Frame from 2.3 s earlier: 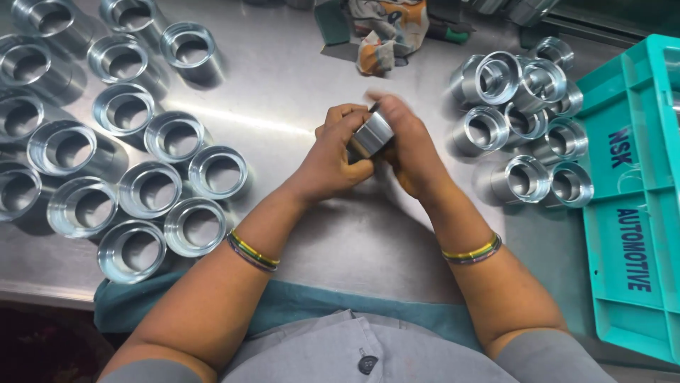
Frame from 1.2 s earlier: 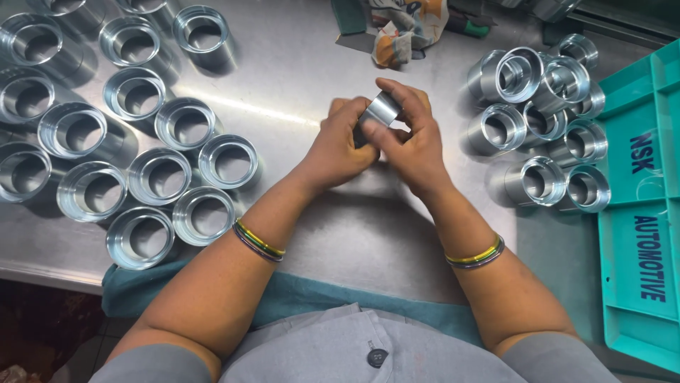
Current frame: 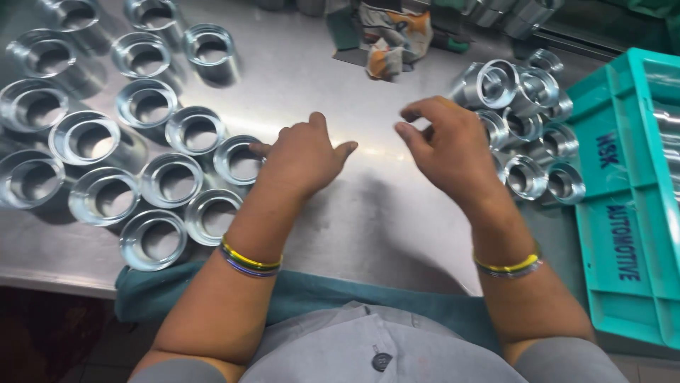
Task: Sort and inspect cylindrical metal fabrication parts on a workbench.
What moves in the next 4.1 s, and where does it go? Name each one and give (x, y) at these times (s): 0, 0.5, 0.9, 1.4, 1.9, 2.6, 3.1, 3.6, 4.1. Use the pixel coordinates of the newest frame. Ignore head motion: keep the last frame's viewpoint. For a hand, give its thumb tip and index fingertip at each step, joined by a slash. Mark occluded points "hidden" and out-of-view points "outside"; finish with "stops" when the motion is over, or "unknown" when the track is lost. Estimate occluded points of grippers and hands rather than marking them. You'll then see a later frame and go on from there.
shiny steel ring: (439, 174) (492, 185) stops
shiny steel ring: (241, 161) (294, 116) (350, 117) (381, 126) (376, 121) (343, 147) (457, 115) stops
shiny steel ring: (195, 132) (195, 132) (195, 132) (195, 132) (195, 132) (195, 132) (294, 132) (379, 132) (373, 129)
left hand: (349, 144)/(311, 131) (326, 142)/(310, 111) (362, 139)/(349, 115) (370, 164)/(380, 118) (370, 162)/(376, 112) (326, 97)/(319, 116) (343, 136)/(313, 95) (374, 154)/(372, 114) (366, 155)/(368, 106)
right hand: (399, 130)/(407, 117) (374, 133)/(379, 125) (372, 122)/(378, 102) (384, 114)/(375, 94) (381, 116)/(372, 94) (360, 126)/(354, 137) (409, 127)/(417, 115) (393, 105)/(358, 120) (390, 114)/(371, 108)

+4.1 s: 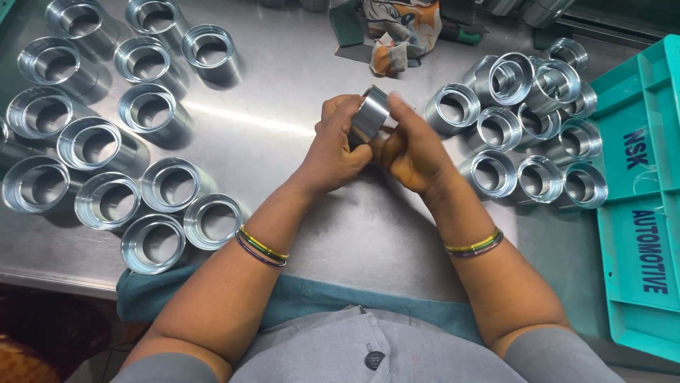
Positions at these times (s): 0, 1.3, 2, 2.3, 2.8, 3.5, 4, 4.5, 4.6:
shiny steel ring: (369, 115) (374, 110) (390, 137) (445, 149) stops
shiny steel ring: (149, 110) (186, 109) (330, 98) (357, 99) (387, 122) (383, 116) (354, 107) (490, 122) (504, 120)
shiny steel ring: (209, 50) (209, 50) (209, 50) (209, 50) (209, 50) (209, 50) (209, 50) (285, 83) (310, 96)
left hand: (368, 150)/(368, 102) (272, 102)/(221, 79) (348, 114)/(344, 97) (355, 133)/(354, 87) (372, 160)/(388, 115) (379, 155)/(381, 103) (320, 89)/(344, 106) (339, 114)/(301, 88) (342, 123)/(318, 106)
right hand: (389, 107)/(371, 103) (412, 89)/(398, 112) (392, 150)/(404, 143) (416, 138)/(431, 118) (407, 91)/(371, 105) (371, 123)/(378, 82) (391, 100)/(369, 111) (458, 143)/(472, 132) (486, 136)/(496, 127)

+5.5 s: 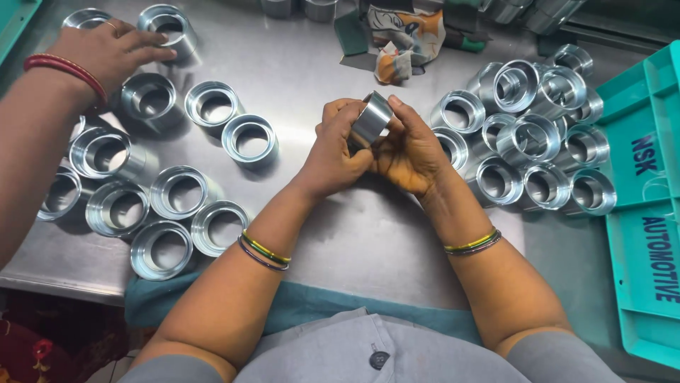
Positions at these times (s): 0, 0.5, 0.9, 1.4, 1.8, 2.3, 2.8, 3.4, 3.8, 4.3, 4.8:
shiny steel ring: (370, 119) (371, 111) (350, 119) (463, 103) (477, 103) stops
shiny steel ring: (212, 106) (212, 106) (212, 106) (269, 117) (330, 117) (386, 115) (377, 114) (375, 117) (376, 119) (372, 116) (356, 119)
left hand: (366, 149)/(370, 105) (366, 143)/(368, 97) (326, 94)/(334, 105) (345, 138)/(318, 102) (348, 136)/(338, 123) (374, 141)/(376, 113) (375, 143)/(376, 110) (375, 144)/(376, 108) (386, 144)/(382, 111) (375, 117)/(384, 121) (382, 129)/(373, 129)
right hand: (392, 101)/(364, 104) (394, 96)/(368, 97) (391, 106)/(365, 121) (443, 125)/(461, 118) (410, 130)/(425, 107) (384, 115)/(378, 91) (389, 109)/(374, 100) (375, 123)/(377, 87) (404, 92)/(369, 118) (394, 100)/(375, 107) (388, 94)/(391, 78)

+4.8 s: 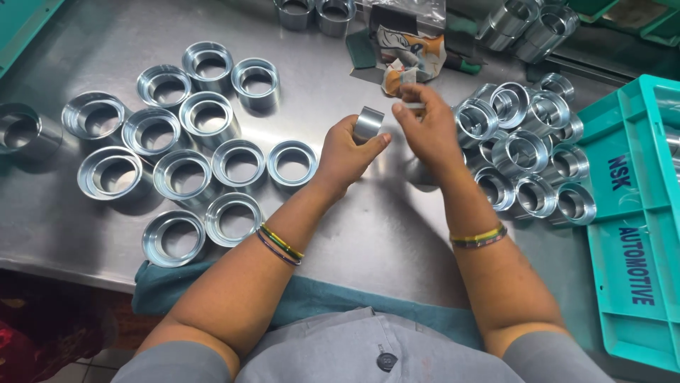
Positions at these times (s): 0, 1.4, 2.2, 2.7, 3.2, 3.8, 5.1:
shiny steel ring: (368, 124) (369, 135) (371, 117) (391, 116) (371, 136) (436, 114) (436, 114)
shiny steel ring: (255, 82) (255, 82) (255, 82) (255, 82) (255, 82) (317, 107) (392, 119)
green sandpaper piece: (361, 49) (371, 72) (390, 87) stops
left hand: (389, 136)/(379, 136) (372, 143)/(380, 119) (385, 135)/(379, 108) (391, 149)/(388, 107) (345, 84)/(365, 107) (341, 125)/(326, 121) (389, 151)/(392, 112)
right hand: (396, 103)/(399, 88) (366, 94)/(361, 78) (399, 98)/(362, 106) (397, 124)/(395, 93) (392, 145)/(382, 144) (378, 140)/(382, 143) (397, 125)/(397, 93)

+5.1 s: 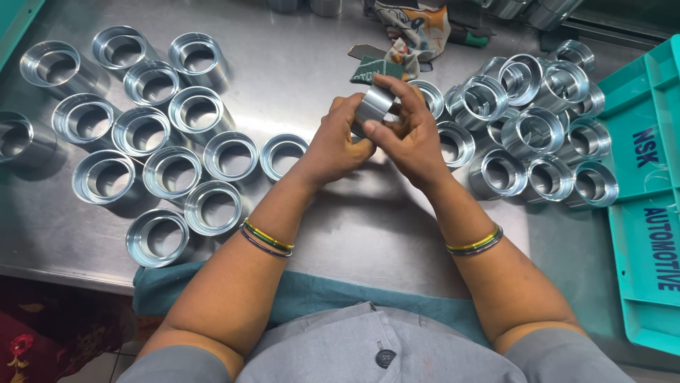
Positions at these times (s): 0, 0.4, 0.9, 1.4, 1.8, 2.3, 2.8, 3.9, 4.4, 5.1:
shiny steel ring: (375, 107) (374, 115) (374, 108) (357, 106) (367, 123) (357, 111) (428, 88) (422, 92) stops
shiny steel ring: (284, 157) (284, 157) (284, 157) (284, 157) (284, 157) (284, 157) hidden (375, 117) (373, 109) (369, 108)
left hand: (375, 141)/(376, 100) (371, 142)/(378, 102) (373, 142)/(376, 100) (359, 117)/(365, 103) (340, 92)/(357, 112) (312, 85)/(362, 100) (352, 142)/(319, 142) (364, 144)/(375, 104) (368, 145)/(371, 94) (366, 140)/(368, 94)
right hand: (379, 114)/(379, 80) (395, 99)/(376, 88) (377, 118)/(373, 85) (390, 101)/(369, 110) (367, 106)/(363, 109) (371, 147)/(364, 129) (418, 120)/(427, 101) (399, 95)/(367, 97) (378, 114)/(369, 90) (383, 105)/(368, 85)

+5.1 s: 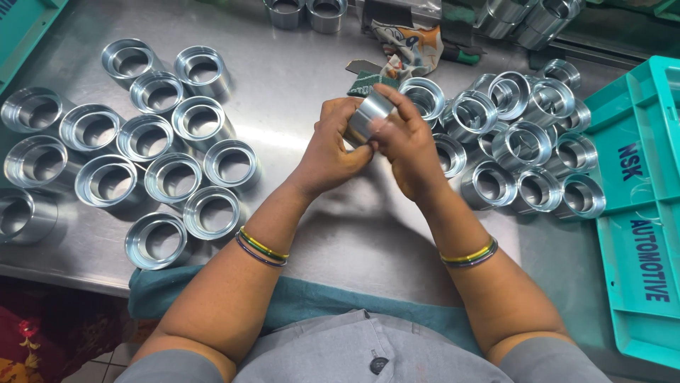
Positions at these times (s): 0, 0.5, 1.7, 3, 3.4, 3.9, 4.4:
shiny steel ring: (446, 156) (446, 156) hidden (525, 262) outside outside hidden
shiny steel ring: (412, 113) (412, 113) (412, 113) (470, 165) outside outside outside
shiny steel ring: (421, 100) (421, 100) (431, 101) (523, 171) outside outside outside
shiny steel ring: (371, 116) (355, 142) hidden (525, 246) outside outside hidden
left hand: (367, 148)/(371, 103) (334, 99)/(344, 120) (367, 119)/(359, 109) (357, 117)/(351, 113) (343, 116)/(336, 113) (324, 120)/(317, 121) (351, 122)/(345, 121)
right hand: (385, 113)/(371, 94) (384, 127)/(365, 132) (434, 147)/(430, 131) (495, 222)/(500, 198) outside outside outside

